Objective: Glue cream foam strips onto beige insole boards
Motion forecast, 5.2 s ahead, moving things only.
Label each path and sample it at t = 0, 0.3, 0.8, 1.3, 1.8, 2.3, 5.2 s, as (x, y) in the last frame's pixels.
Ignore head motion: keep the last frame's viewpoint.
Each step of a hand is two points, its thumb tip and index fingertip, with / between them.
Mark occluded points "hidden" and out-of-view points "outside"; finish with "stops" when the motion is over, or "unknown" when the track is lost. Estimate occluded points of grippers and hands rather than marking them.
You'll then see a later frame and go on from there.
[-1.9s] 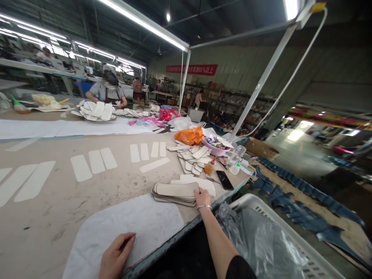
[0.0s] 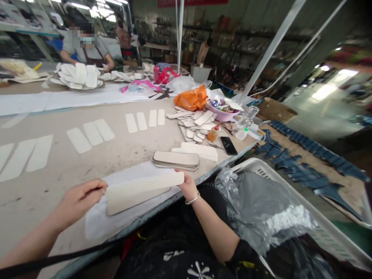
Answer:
cream foam strip: (145, 186) (137, 200) (138, 199) stops
left hand: (106, 194)/(106, 196) (101, 206)/(99, 213) (111, 205)/(106, 214) (114, 198)/(110, 207) (113, 201)/(107, 204) (104, 220)/(112, 214) unknown
right hand: (175, 182)/(175, 172) (177, 189)/(174, 184) (171, 185)/(171, 190) (169, 185)/(171, 189) (168, 185)/(171, 189) (168, 186)/(171, 190) (159, 201)/(160, 183)

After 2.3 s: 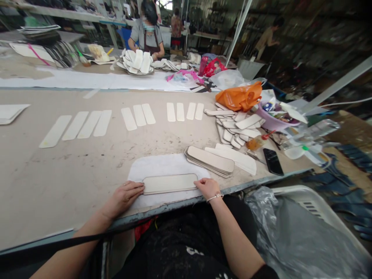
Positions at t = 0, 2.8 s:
right hand: (196, 182)/(198, 187) (185, 194)/(188, 177)

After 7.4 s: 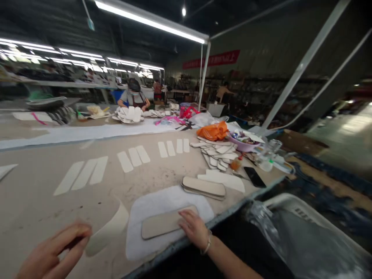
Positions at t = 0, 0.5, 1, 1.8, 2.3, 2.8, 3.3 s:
beige insole board: (169, 222) (172, 223) (175, 226) (175, 222) stops
cream foam strip: hidden (169, 235) (170, 224) stops
right hand: (182, 226)/(178, 216) (204, 215)/(201, 217) (200, 220)/(199, 223) stops

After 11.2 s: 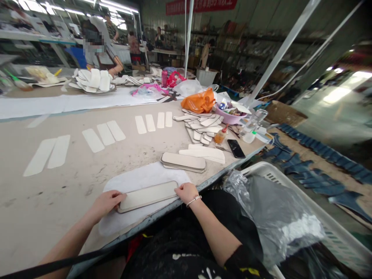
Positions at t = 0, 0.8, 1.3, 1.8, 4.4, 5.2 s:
left hand: (126, 194)/(123, 201) (126, 197)/(122, 203) (118, 205)/(118, 199) (122, 214)/(127, 207) unknown
right hand: (177, 189)/(179, 193) (176, 189)/(178, 194) (176, 189)/(179, 194) (177, 189)/(179, 193) (175, 177)/(178, 183) (188, 170)/(189, 161)

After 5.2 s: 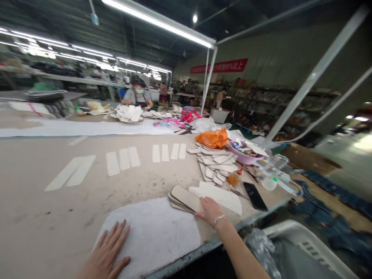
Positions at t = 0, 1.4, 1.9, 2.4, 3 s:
beige insole board: (188, 198) (163, 233) (153, 241) (146, 260) (155, 244)
cream foam strip: (64, 174) hidden hidden (148, 251) (156, 240)
right hand: (197, 215)/(200, 203) (161, 254)/(159, 246) (173, 237)/(171, 228) (186, 243)/(184, 239) (186, 228)/(188, 227)

